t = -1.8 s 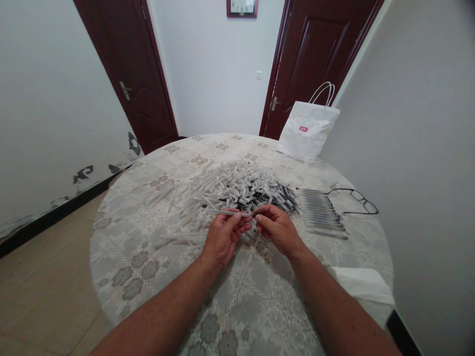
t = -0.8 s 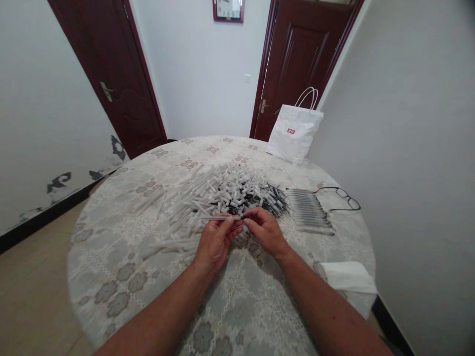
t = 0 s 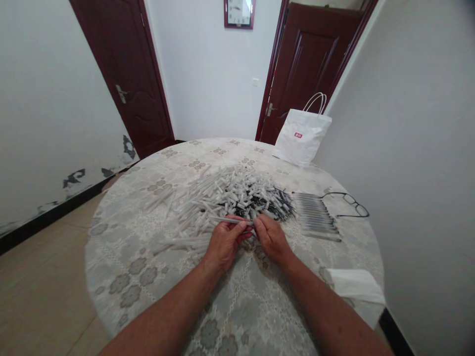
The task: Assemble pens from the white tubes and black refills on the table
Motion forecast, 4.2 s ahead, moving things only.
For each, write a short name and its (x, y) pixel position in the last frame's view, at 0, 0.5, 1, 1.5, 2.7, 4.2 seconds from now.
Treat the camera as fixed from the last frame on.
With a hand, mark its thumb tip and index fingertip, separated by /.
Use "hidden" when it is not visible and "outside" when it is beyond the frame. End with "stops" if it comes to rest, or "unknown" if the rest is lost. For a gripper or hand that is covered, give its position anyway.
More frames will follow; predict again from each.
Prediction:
white pen tube: (236, 222) (236, 220) (236, 221) (237, 221) (238, 222) (273, 218)
left hand: (246, 222)/(243, 222) (247, 223)/(244, 222) (247, 223)/(243, 221) (247, 222)/(244, 220) (246, 224)/(243, 224) (254, 232)/(254, 224)
right hand: (255, 222)/(257, 233) (255, 225)/(257, 237) (255, 224)/(256, 235) (254, 227)/(253, 226) (254, 228)/(253, 232) (293, 204)/(291, 207)

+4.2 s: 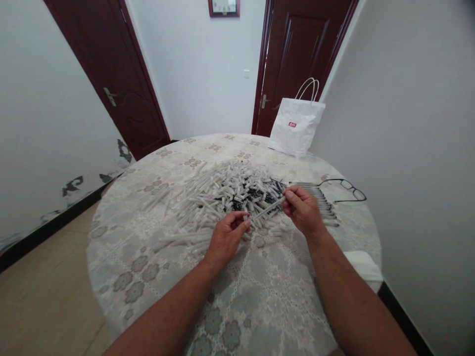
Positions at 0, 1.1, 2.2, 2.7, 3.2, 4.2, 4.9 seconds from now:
white pen tube: (269, 208) (244, 205) (242, 214) (314, 222) (313, 221) (318, 226) (318, 226)
white pen tube: hidden hidden hidden hidden hidden (261, 209) (247, 209)
left hand: (250, 223)/(250, 216) (231, 209)/(230, 209) (237, 210)/(238, 209) (251, 222)/(251, 222) (251, 222)/(251, 224) (238, 214)/(240, 214) (247, 217)/(249, 214)
right hand: (287, 193)/(286, 195) (274, 198)/(273, 199) (259, 219)/(257, 219) (322, 225)/(320, 225) (322, 224)/(318, 224) (264, 215)/(265, 211) (268, 213)/(264, 209)

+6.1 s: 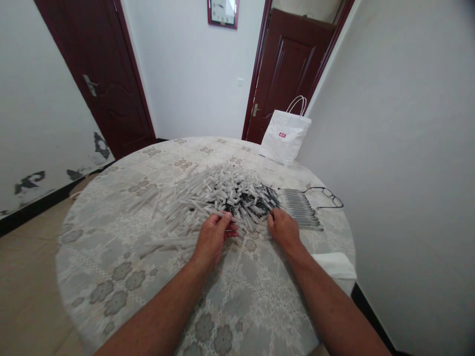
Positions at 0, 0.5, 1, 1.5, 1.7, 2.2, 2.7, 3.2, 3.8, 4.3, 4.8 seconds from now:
white pen tube: (226, 217) (230, 218) (241, 230) (226, 215) (226, 216) (219, 210) (221, 209) (234, 221) (208, 205) (204, 203) (204, 204)
black pen refill: (266, 206) (257, 223) (249, 225) (248, 218) (248, 218) (257, 213) (252, 213) hidden hidden hidden hidden
left hand: (231, 214)/(231, 219) (241, 221)/(244, 219) (245, 227)/(248, 231) (229, 212)/(232, 213) (230, 212)/(232, 213) (219, 207)/(218, 209) (220, 208)/(219, 210) (237, 218)/(237, 218) (207, 203)/(211, 205) (201, 200)/(205, 203) (202, 200)/(206, 203)
right hand: (272, 216)/(273, 217) (274, 221)/(274, 225) (254, 228)/(249, 225) (255, 222)/(253, 220) (258, 220)/(257, 218) (276, 214)/(276, 214) (272, 217)/(272, 215) (254, 231)/(255, 229) (258, 220)/(254, 216) (231, 234)/(230, 235) (231, 230)/(229, 231)

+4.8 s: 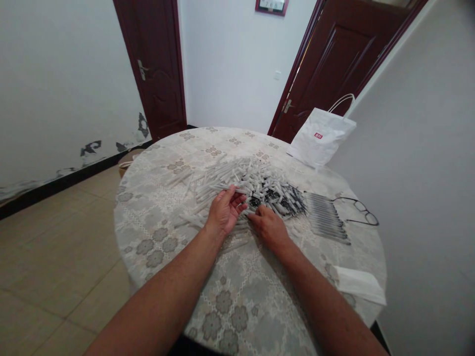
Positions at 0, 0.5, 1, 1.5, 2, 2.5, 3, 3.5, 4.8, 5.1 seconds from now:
white pen tube: (235, 190) (240, 194) (255, 203) (254, 202) (254, 203) (255, 205) (256, 206) (258, 206) stops
left hand: (235, 186)/(237, 190) (243, 191)/(243, 195) (256, 199)/(254, 201) (256, 200)/(254, 200) (257, 202)/(255, 201) (259, 203)/(257, 202) (260, 204)/(258, 203) stops
right hand: (253, 221)/(251, 221) (266, 219)/(266, 217) (272, 215)/(273, 213) (271, 213)/(269, 209) (270, 213)/(271, 211) (271, 214)/(271, 212) (273, 213)/(271, 217) (273, 216)/(271, 217) (277, 214)/(273, 224) (274, 217)/(272, 217)

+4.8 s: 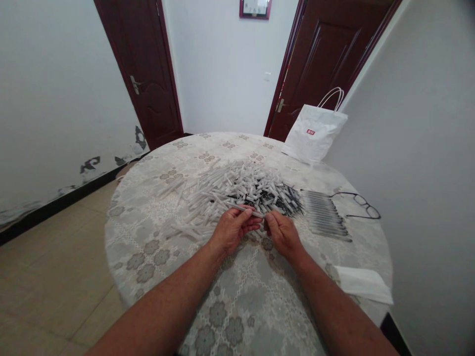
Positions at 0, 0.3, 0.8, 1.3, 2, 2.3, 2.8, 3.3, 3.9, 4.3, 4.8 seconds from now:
white pen tube: (251, 212) (251, 211) (251, 212) (251, 212) (247, 213) (244, 212) (248, 215) (264, 214) (272, 216) (275, 214) (268, 216)
left hand: (252, 211)/(251, 210) (251, 210)/(251, 209) (252, 210)/(251, 209) (254, 211)/(254, 211) (250, 207)/(250, 212) (249, 206)/(250, 214) (252, 209)/(256, 211) (265, 224)/(269, 221) (263, 224)/(267, 225) stops
right hand: (269, 217)/(267, 227) (266, 220)/(265, 220) (266, 219)/(265, 221) (265, 220)/(264, 224) (286, 211)/(282, 207) (289, 218)/(286, 218) (287, 237)/(285, 237) (288, 204)/(283, 203) (291, 204)/(285, 203) (294, 204)/(288, 203) (283, 210)/(280, 211)

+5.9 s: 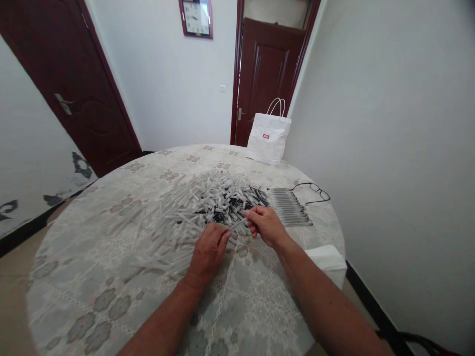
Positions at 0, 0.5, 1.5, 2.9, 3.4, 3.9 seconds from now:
white pen tube: (237, 224) (238, 228) (291, 229) (296, 232) stops
left hand: (229, 234)/(231, 232) (231, 235)/(233, 232) (218, 227)/(220, 223) (206, 221)/(209, 217) (205, 223)/(209, 218) (213, 227)/(216, 220)
right hand: (245, 211)/(247, 216) (233, 222)/(235, 222) (295, 229)/(295, 229) (258, 216)/(258, 215) (263, 211)/(262, 211) (264, 214)/(264, 216)

